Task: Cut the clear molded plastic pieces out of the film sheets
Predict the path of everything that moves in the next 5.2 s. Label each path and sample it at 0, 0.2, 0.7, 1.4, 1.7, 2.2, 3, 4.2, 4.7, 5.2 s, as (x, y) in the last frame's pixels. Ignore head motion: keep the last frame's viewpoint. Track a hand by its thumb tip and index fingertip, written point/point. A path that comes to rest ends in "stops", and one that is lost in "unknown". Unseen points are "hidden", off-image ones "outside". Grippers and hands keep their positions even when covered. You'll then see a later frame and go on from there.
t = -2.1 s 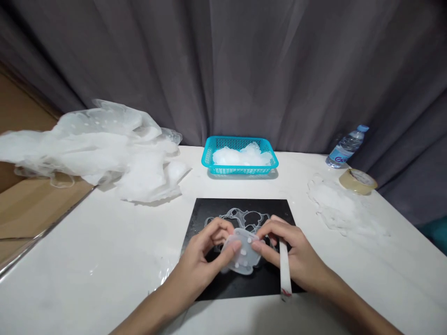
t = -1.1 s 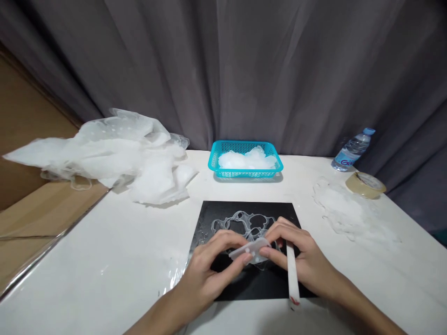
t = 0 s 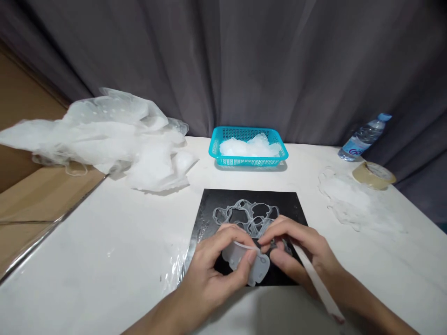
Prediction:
white craft knife: (315, 278) (319, 281) (308, 276) (301, 282) (298, 284) (303, 282) (301, 292) (305, 299) (303, 299) (294, 302)
clear molded plastic piece: (248, 262) (250, 262) (251, 268) (249, 273) (248, 272) (248, 272) (250, 276) (249, 278) stops
left hand: (249, 252)/(252, 255) (252, 255)/(256, 260) (255, 262)/(258, 265) (259, 267)/(259, 271) (259, 266)/(259, 270) (258, 268)/(260, 273) (261, 272)/(261, 279) (259, 275)/(261, 281) (260, 277)/(261, 282) (262, 280)/(265, 286)
right hand: (266, 257)/(262, 251) (267, 251)/(263, 256) (264, 260)/(266, 267) (265, 267)/(268, 274) (268, 266)/(270, 273) (270, 259)/(269, 266) (267, 269)/(272, 276) (268, 279)/(269, 282) (267, 280)/(270, 284) (271, 277)/(276, 286)

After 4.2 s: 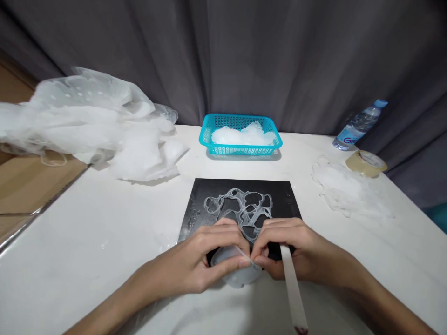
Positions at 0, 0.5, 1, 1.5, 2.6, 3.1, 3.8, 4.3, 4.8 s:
white craft knife: (291, 283) (289, 283) (281, 286) (295, 272) (280, 272) (297, 281) (302, 281) (304, 262) (387, 178)
clear molded plastic piece: (236, 265) (235, 265) (235, 268) (235, 270) (237, 269) (243, 257) (245, 260) (248, 246) hidden
left hand: (246, 262)/(248, 268) (247, 264)/(249, 269) (249, 267)/(253, 272) (247, 270)/(251, 275) (247, 267)/(252, 272) (243, 253)/(252, 260) (240, 258)/(252, 268) (242, 251)/(249, 237) (226, 226)/(221, 197)
right hand: (255, 266)/(256, 268) (255, 267)/(257, 270) (259, 264)/(263, 272) (264, 248)/(265, 258) (263, 253)/(265, 262) (255, 258)/(262, 258) (257, 261)/(260, 261) (262, 235)/(265, 236) (374, 170)/(371, 176)

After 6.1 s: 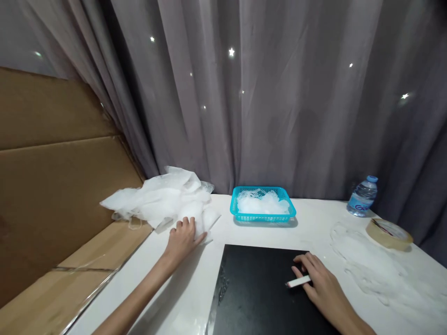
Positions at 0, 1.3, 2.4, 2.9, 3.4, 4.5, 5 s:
white craft knife: (300, 281) (306, 286) (303, 286) (305, 292) (314, 286) (315, 321) (306, 311)
clear film sheet with molded pieces: hidden (254, 281) (245, 288) (244, 285) (238, 283) (233, 286) (227, 288)
white foam sheet: (198, 218) (271, 254) (280, 260) (285, 259) (282, 265) (285, 275) (254, 276)
right hand: (296, 267)/(296, 268) (290, 267)/(281, 254) (290, 272)/(290, 253) (297, 273)/(298, 260) (301, 263)/(299, 251) (309, 284)/(305, 281) (289, 288)/(294, 258)

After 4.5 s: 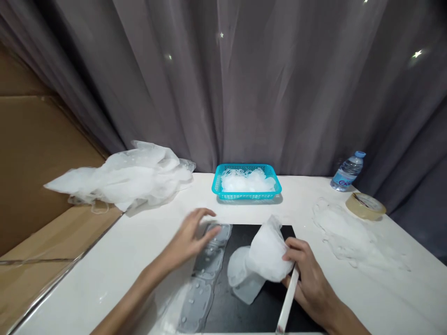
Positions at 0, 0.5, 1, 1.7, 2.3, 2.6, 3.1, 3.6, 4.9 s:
white craft knife: (288, 298) (281, 288) (258, 311) (261, 308) (260, 298) (257, 300) (249, 312) (288, 296) (294, 328)
clear film sheet with molded pieces: (204, 274) (191, 284) (191, 284) (191, 284) (190, 283) (215, 283) (218, 281) (244, 276) (251, 275)
white foam sheet: (262, 258) (229, 261) (186, 249) (135, 234) stops
clear molded plastic piece: hidden hidden hidden hidden hidden hidden (237, 234) (251, 236) (262, 233)
left hand: (216, 231)/(215, 219) (223, 243)/(227, 224) unknown
right hand: (286, 263)/(282, 260) (266, 268)/(272, 239) (249, 291)/(244, 271) (255, 281)/(251, 277) (253, 277)/(249, 267) (248, 284)/(243, 257) (249, 283)/(243, 284) (282, 274)/(280, 285) (297, 324)/(276, 302)

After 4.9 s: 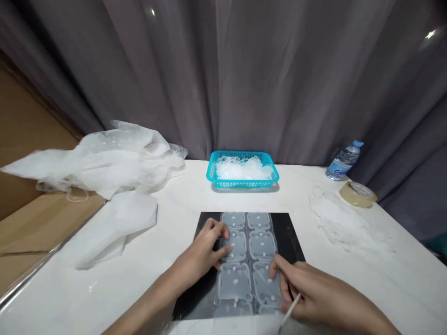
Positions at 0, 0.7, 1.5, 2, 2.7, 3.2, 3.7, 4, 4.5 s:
white craft knife: (291, 310) (312, 251) (302, 232) (297, 248) (297, 254) (296, 265) (327, 179) (327, 209) (310, 223)
clear molded plastic piece: (258, 221) (264, 225) (264, 225) (264, 225) (264, 225) (266, 224) (300, 168) (282, 201) (268, 230)
left hand: (232, 245)/(226, 240) (261, 271)/(265, 249) (267, 243)/(264, 219) (267, 252)/(264, 222) (266, 250)/(264, 227) (268, 251)/(264, 223) (268, 252)/(253, 206) (267, 244)/(252, 204) (268, 229)/(270, 229)
right hand: (293, 306)/(273, 287) (294, 235)/(279, 246) (279, 231)/(277, 238) (274, 246)/(274, 251) (276, 249)/(272, 250) (274, 247)/(267, 249) (295, 182)/(288, 187) (301, 200)/(293, 201) (287, 219)/(273, 217)

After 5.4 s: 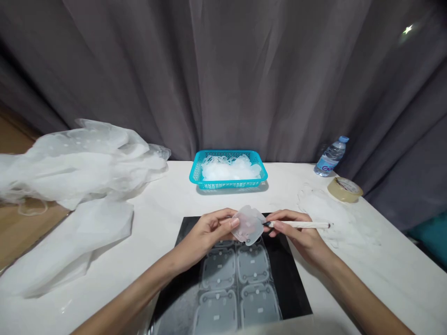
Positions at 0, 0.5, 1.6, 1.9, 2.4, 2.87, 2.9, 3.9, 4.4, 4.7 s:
white craft knife: (300, 224) (307, 224) (298, 224) (290, 224) (263, 250) (251, 254) (251, 254) (244, 265) (245, 259) (245, 260)
tangled clear film trimmings: (217, 162) (217, 162) (217, 162) (217, 162) (217, 162) (217, 162) (217, 162) (215, 162) (217, 152) (270, 144)
clear molded plastic piece: (249, 225) (249, 230) (244, 236) (210, 168) hidden hidden hidden hidden hidden hidden
left hand: (243, 220)/(249, 223) (247, 232)/(250, 228) (241, 229)/(242, 229) (217, 171)/(213, 164) (219, 261)/(221, 229) (224, 262)/(220, 223) (224, 262)/(221, 223) (210, 165)/(210, 163) (221, 142)/(219, 138) (284, 125)/(280, 132)
right hand: (273, 224)/(268, 223) (277, 221)/(272, 221) (272, 222)/(269, 226) (265, 219)/(264, 225) (236, 252)/(235, 253) (226, 255)/(224, 257) (226, 255)/(225, 257) (220, 258)/(219, 259) (221, 253)/(221, 254) (222, 254)/(220, 255)

